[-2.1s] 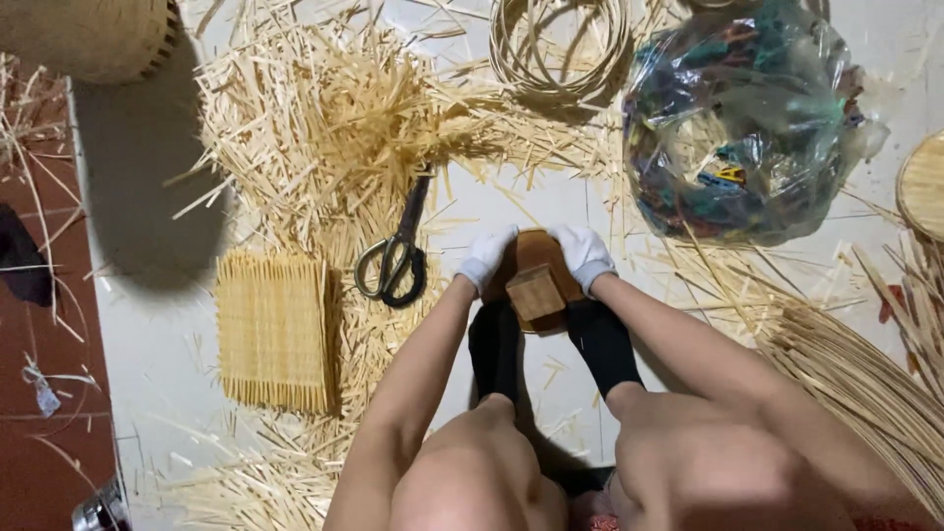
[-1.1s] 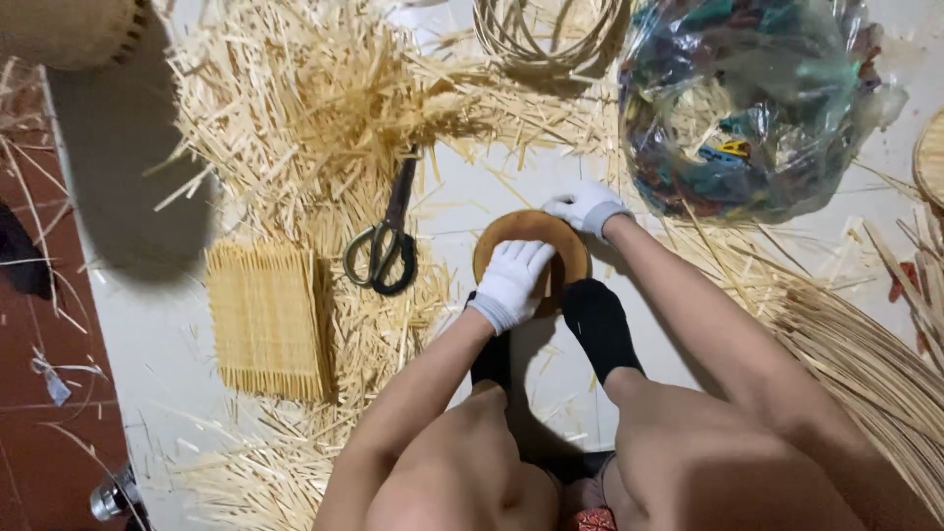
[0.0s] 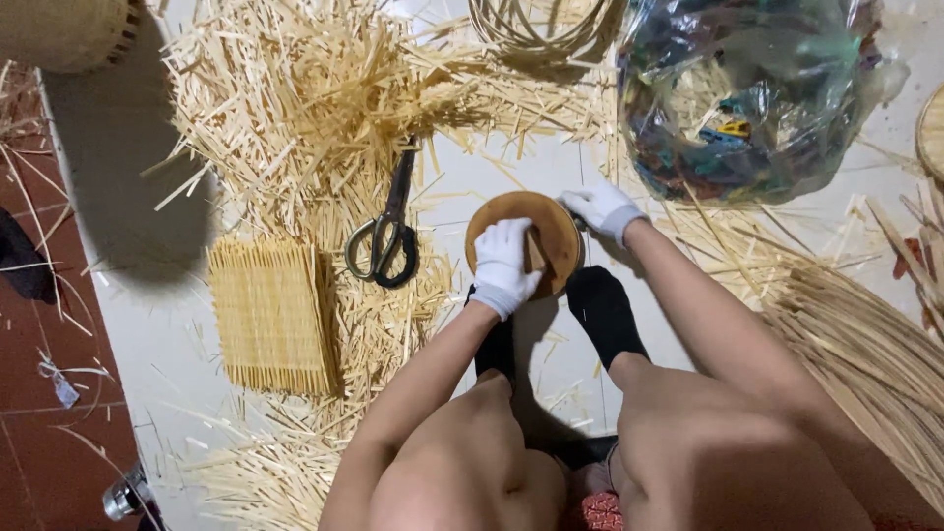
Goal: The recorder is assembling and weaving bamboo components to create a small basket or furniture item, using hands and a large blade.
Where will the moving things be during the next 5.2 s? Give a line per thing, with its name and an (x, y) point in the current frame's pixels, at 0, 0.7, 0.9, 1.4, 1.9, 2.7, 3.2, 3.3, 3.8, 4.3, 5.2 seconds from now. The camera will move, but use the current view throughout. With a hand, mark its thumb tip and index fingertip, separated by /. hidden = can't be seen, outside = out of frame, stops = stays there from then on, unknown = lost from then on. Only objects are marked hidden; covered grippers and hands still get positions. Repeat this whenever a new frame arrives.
round wooden mold with block handle: (522, 245) (523, 248) (524, 247) (532, 248) (533, 256) (340, 188) stops
round woven bamboo tray: hidden hidden hidden hidden hidden (529, 268) (529, 259) (531, 259) (523, 220) (535, 257) (531, 259)
left hand: (537, 269)/(533, 222) (539, 277)/(535, 227) (539, 274)/(533, 226) (535, 284)/(561, 241) (534, 288)/(564, 262) (468, 247)/(469, 243) (488, 239)/(485, 245) (485, 236)/(480, 238) (477, 255)/(469, 258) (483, 238)/(481, 237) (488, 221)/(485, 215)
right hand: (563, 200)/(558, 205) (566, 210)/(569, 206) (566, 210)/(568, 207) (570, 198)/(555, 199) (538, 202)/(540, 196) (483, 226)/(493, 218) (490, 219)/(493, 216) (493, 219)/(496, 215) (564, 188)/(558, 169) (531, 203)/(530, 196) (510, 208)/(508, 197)

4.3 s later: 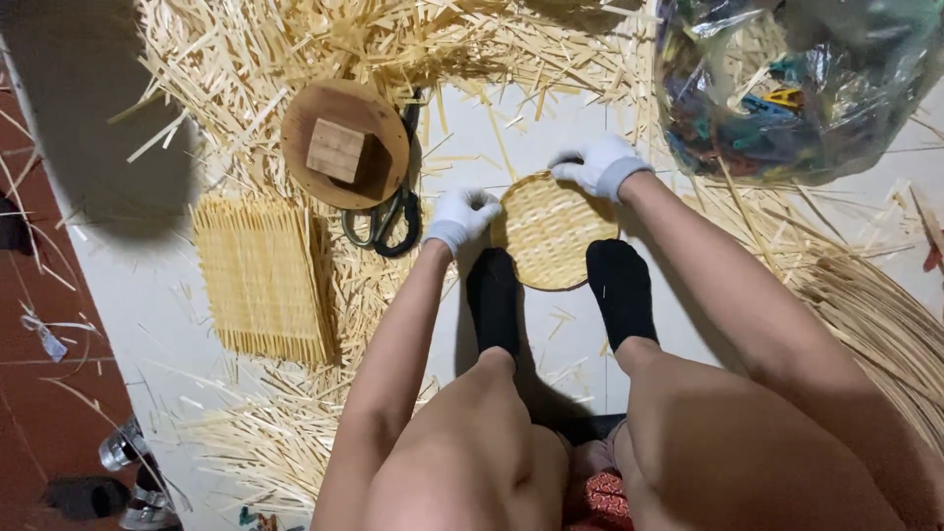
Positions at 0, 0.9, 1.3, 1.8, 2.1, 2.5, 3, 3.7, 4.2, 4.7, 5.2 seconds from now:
round woven bamboo tray: (555, 230) (550, 233) (554, 226) (553, 226) (552, 223) (546, 188) (543, 176) (549, 190) (551, 196) (555, 201) (554, 207)
long thin bamboo strip: hidden hidden hidden hidden hidden hidden hidden hidden hidden (922, 257) (768, 157)
left hand: (499, 206)/(496, 204) (505, 189)/(503, 181) (499, 209)/(497, 207) (502, 192)/(501, 186) (495, 211)/(488, 206) (490, 203)/(482, 190) (486, 197)/(478, 193) (494, 201)/(486, 203) (499, 210)/(491, 211) (500, 216)/(489, 212) (501, 187)/(494, 180)
right hand: (555, 172)/(554, 163) (532, 176)/(529, 163) (573, 171)/(572, 164) (601, 190)/(600, 180) (606, 199)/(612, 195) (598, 198)/(603, 188) (586, 217)/(613, 147) (710, 217)/(714, 194) outside outside (818, 187)/(815, 173)

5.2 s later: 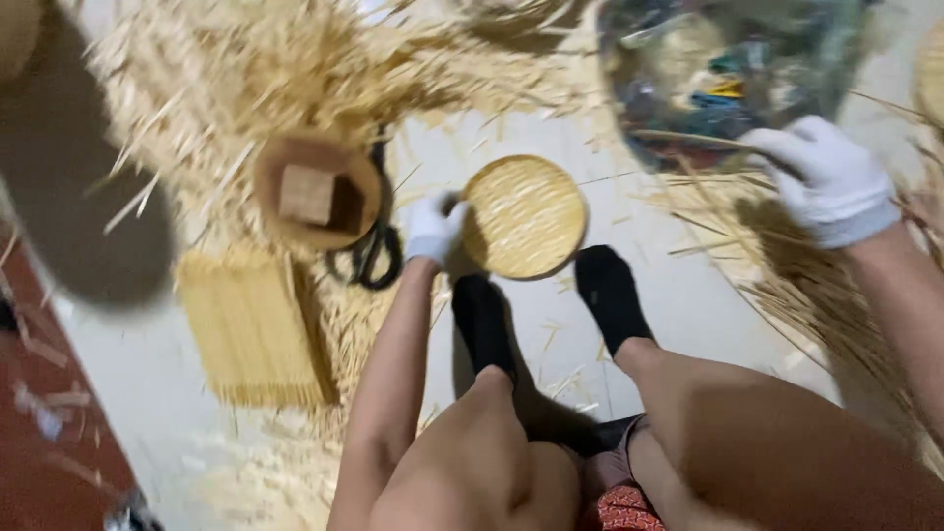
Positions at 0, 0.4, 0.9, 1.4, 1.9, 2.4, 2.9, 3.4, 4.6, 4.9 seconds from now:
round woven bamboo tray: (521, 217) (528, 238) (522, 237) (527, 240) (527, 241) (529, 245) (532, 244) (528, 241) (530, 206) (531, 230)
long thin bamboo strip: (708, 142) (668, 114) (652, 111) (651, 188) (656, 192) (686, 206) (666, 240) (664, 205) (603, 100) (562, 135)
teal clothespin: hidden hidden hidden hidden hidden hidden (718, 35) (532, 176) (545, 289) (545, 289)
left hand: (466, 204)/(459, 198) (470, 227)/(465, 227) (469, 229)/(467, 215) (490, 206)/(477, 203) (481, 208)/(479, 200) (489, 204)/(485, 201) (490, 205)/(486, 201) (488, 200)/(485, 198) (475, 214)/(467, 218) (479, 211)/(469, 210)
right hand: (758, 164)/(754, 151) (550, 176)/(536, 169) (536, 174)/(524, 171) (526, 190)/(521, 179) (531, 193)/(523, 183) (556, 178)/(556, 165) (734, 35)/(740, 25) (543, 185)/(532, 164) (527, 140)/(524, 142) (488, 179)/(491, 176)

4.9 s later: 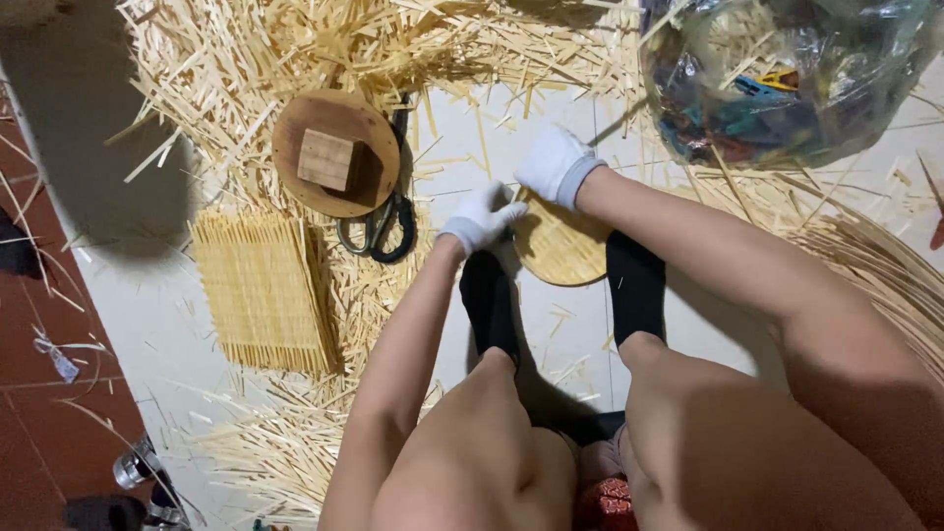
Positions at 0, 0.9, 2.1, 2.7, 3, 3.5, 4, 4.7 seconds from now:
round woven bamboo tray: (568, 226) (563, 234) (564, 239) (556, 225) (558, 226) (559, 231) (557, 210) (564, 209)
long thin bamboo strip: (612, 130) (560, 176) (562, 178) (553, 168) (553, 168) (564, 169) (549, 149) (545, 153)
left hand: (516, 201)/(505, 199) (515, 235)/(507, 221) (536, 192)/(555, 170) (499, 218)/(501, 179) (511, 205)/(509, 179) (540, 183)/(546, 171) (500, 205)/(494, 198) (505, 213)/(515, 161)
right hand: (529, 169)/(532, 166) (581, 186)/(572, 170) (569, 188)/(572, 174) (579, 179)/(588, 167) (577, 178)/(581, 170) (577, 183)/(580, 173) (564, 119)/(581, 107) (577, 155)/(574, 148)

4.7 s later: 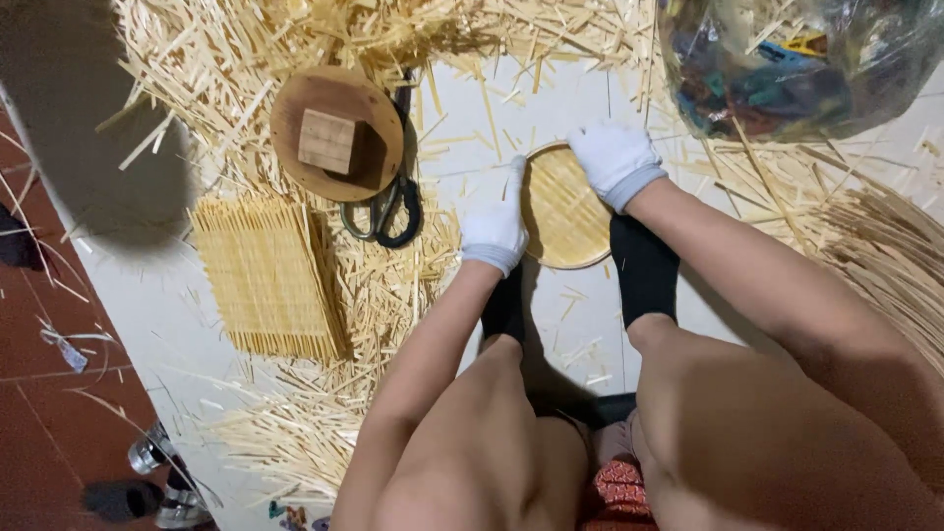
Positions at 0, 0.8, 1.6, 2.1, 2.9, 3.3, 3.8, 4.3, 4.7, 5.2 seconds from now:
round wooden mold with block handle: (336, 134) (336, 134) (336, 134) (336, 134) (336, 134) (336, 134) (336, 134) (336, 134) (313, 145) (317, 141)
round woven bamboo tray: (569, 205) (561, 213) (566, 226) (564, 228) (566, 228) (565, 227) (558, 226) (558, 227) hidden hidden
long thin bamboo strip: (550, 146) (577, 150) (537, 174) (535, 173) (552, 169) (553, 168) (533, 174) (537, 170) hidden hidden
teal clothespin: hidden hidden hidden hidden hidden (599, 174) (546, 176) (548, 178) hidden hidden
left hand: (508, 209)/(518, 156) (535, 164)/(549, 148) (526, 187)/(513, 194) (531, 185)/(512, 194) (516, 188)/(511, 196) (513, 193)/(510, 196) (510, 189)/(502, 197) (524, 177)/(522, 172) (329, 152)/(326, 142) (365, 161)/(281, 141)
right hand: (584, 146)/(580, 139) (598, 152)/(610, 137) (561, 169)/(558, 162) (560, 159)/(559, 154) (557, 204)/(572, 152) (584, 187)/(603, 158) (562, 176)/(558, 149) (561, 169)/(555, 164) (814, 67)/(816, 30) (810, 245)/(816, 165)

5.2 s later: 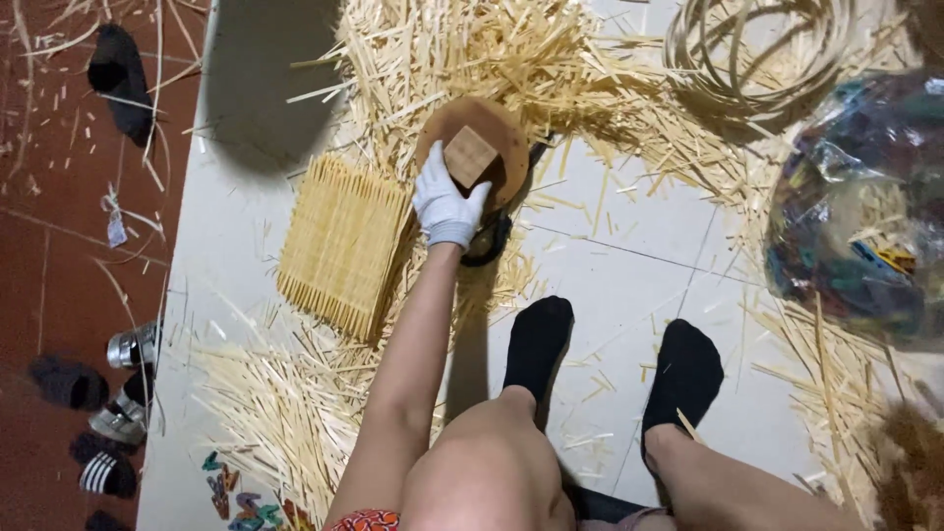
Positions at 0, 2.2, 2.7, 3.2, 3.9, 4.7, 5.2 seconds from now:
square woven bamboo mat: (342, 246) (344, 237) (342, 242) (217, 189) (351, 219) (228, 196) (618, 226)
left hand: (490, 188)/(435, 142) (400, 314)/(358, 235) (383, 312)/(353, 245) (259, 266)/(225, 230) (411, 246)/(374, 213) (239, 220)/(236, 226) (591, 292)/(596, 242)

